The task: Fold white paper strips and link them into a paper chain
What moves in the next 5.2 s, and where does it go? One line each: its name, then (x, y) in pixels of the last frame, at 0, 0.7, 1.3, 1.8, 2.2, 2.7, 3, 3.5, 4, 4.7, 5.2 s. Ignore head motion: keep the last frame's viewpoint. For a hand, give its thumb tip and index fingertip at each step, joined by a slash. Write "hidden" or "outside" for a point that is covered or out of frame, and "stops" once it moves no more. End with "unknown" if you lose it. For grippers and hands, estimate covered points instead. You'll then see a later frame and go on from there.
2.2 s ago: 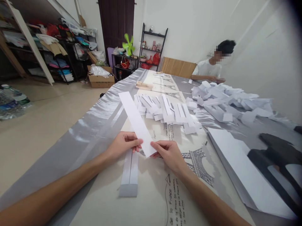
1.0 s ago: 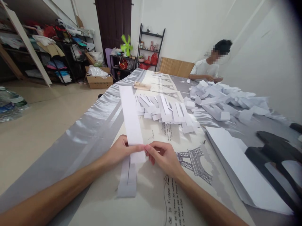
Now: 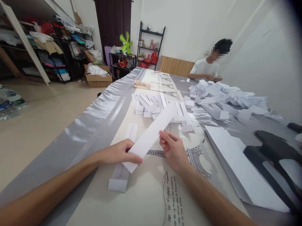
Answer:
long white paper strip: (151, 136) (151, 142) (151, 144) (142, 152) (141, 152) (141, 149) (142, 146) (151, 136) (143, 140) (138, 155) (139, 155)
folded white paper strip with end flap: (124, 158) (123, 164) (122, 164) (122, 164) (122, 164) (122, 164) (122, 164) (120, 165) (122, 164) (124, 161) (124, 161)
left hand: (144, 161)/(137, 165) (140, 169)/(133, 169) (141, 171)/(133, 171) (143, 164)/(131, 162) (144, 161)/(138, 165) (147, 153)/(143, 157) (149, 152)/(143, 157) (150, 156)/(143, 163) (147, 145)/(139, 155) (145, 143)/(141, 146) (137, 132)/(135, 135)
right hand: (161, 132)/(161, 136) (176, 124)/(176, 126) (180, 123)/(181, 124) (163, 130)/(163, 139) (153, 139)/(157, 149) (149, 142)/(153, 151) (150, 141)/(152, 148) (153, 140)/(156, 148) (148, 149)/(152, 155) (144, 152)/(146, 157) (146, 150)/(148, 156)

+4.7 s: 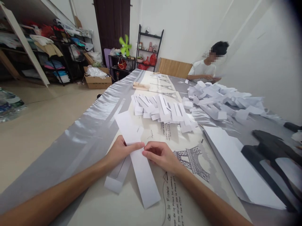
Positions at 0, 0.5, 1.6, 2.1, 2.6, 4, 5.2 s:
long white paper strip: (137, 155) (138, 155) (142, 156) (145, 156) (145, 153) (154, 161) (157, 165)
left hand: (143, 144)/(140, 146) (136, 133)/(134, 135) (126, 124)/(126, 128) (123, 123)/(125, 128) (128, 127)/(122, 135) (143, 134)/(138, 141) (136, 127)/(140, 134)
right hand: (143, 153)/(145, 158) (144, 150)/(147, 156) (145, 150)/(148, 154) (145, 148)/(148, 152) (147, 145)/(148, 149) stops

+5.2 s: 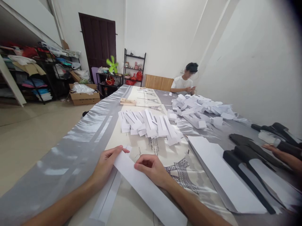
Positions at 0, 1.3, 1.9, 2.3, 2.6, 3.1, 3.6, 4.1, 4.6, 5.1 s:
long white paper strip: (146, 189) (135, 164) (130, 153) (127, 146) (137, 144) (146, 148) (146, 160) (141, 170) (137, 165) (136, 163)
left hand: (122, 148)/(127, 155) (112, 141)/(107, 151) (105, 137)/(97, 149) (102, 135)/(96, 146) (114, 143)/(107, 151) (119, 150)/(117, 158) (123, 155)/(126, 171) (135, 170)/(132, 180) (132, 160)/(130, 171) (131, 159)/(129, 171)
right hand: (134, 166)/(137, 170) (146, 166)/(152, 175) (150, 155)/(152, 163) (156, 146)/(157, 154) (167, 137)/(165, 144) (159, 144)/(157, 142) (157, 144)/(155, 145) (136, 167)/(140, 144) (138, 166)/(137, 149) (139, 167)/(138, 148)

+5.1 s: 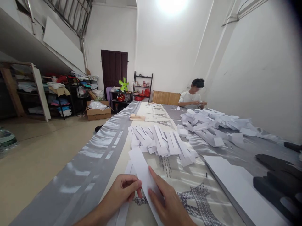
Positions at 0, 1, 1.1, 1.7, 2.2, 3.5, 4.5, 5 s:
long white paper strip: (148, 185) (148, 191) (151, 198) (152, 202) (152, 206) (154, 212) (153, 215) (154, 216)
folded white paper strip with end flap: (123, 203) (123, 203) (123, 203) (123, 203) (123, 203) (123, 203) (117, 217) (117, 214)
left hand: (144, 180)/(141, 195) (143, 183)/(143, 195) (145, 189)/(144, 202) (145, 189)/(145, 202) (142, 179)/(139, 191) (144, 185)/(140, 198) (142, 179)/(137, 191) (142, 178)/(139, 193)
right hand: (152, 191)/(150, 167) (153, 187)/(143, 182) (152, 189)/(146, 188) (147, 189)/(145, 202) (145, 192)/(141, 204) (144, 199)/(145, 211) (141, 199)/(145, 212) (140, 203)/(145, 213)

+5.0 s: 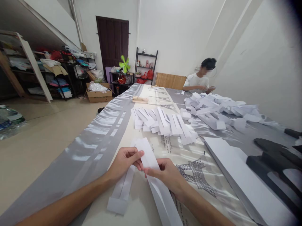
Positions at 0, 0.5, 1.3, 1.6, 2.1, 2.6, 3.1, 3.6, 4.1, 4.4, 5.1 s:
left hand: (145, 151)/(142, 163) (142, 147)/(139, 160) (142, 149)/(137, 157) (140, 148)/(132, 157) (141, 147)/(137, 154) (145, 153)/(139, 162) (148, 160)/(147, 165) (146, 156)/(146, 162) (147, 158)/(145, 164) (148, 162)/(148, 165) (146, 157)/(137, 166)
right hand: (144, 170)/(147, 177) (144, 171)/(149, 180) (144, 176)/(149, 184) (144, 176)/(148, 184) (144, 177)/(149, 184) (145, 176)/(147, 182) (145, 175)/(148, 181) (146, 173)/(148, 183) (146, 172)/(147, 180) (147, 172)/(149, 181) (149, 170)/(149, 183)

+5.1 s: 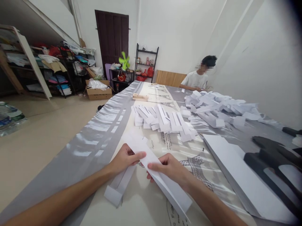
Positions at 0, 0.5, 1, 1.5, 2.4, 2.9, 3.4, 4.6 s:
long white paper strip: (156, 171) (156, 164) (155, 164) (155, 164) (152, 161) (150, 158) (148, 155) (138, 149)
left hand: (146, 152)/(137, 161) (150, 157)/(145, 165) (148, 152)/(146, 162) (149, 157)/(146, 163) (148, 153)/(145, 160) (147, 154)/(144, 159) (149, 157)/(145, 162) (146, 153)/(135, 165)
right hand: (149, 165)/(149, 177) (149, 158)/(149, 169) (150, 162)/(147, 170) (149, 163)/(147, 172) (149, 163)/(149, 172) (150, 164)/(149, 174) (149, 164)/(148, 175) (148, 169)/(147, 182)

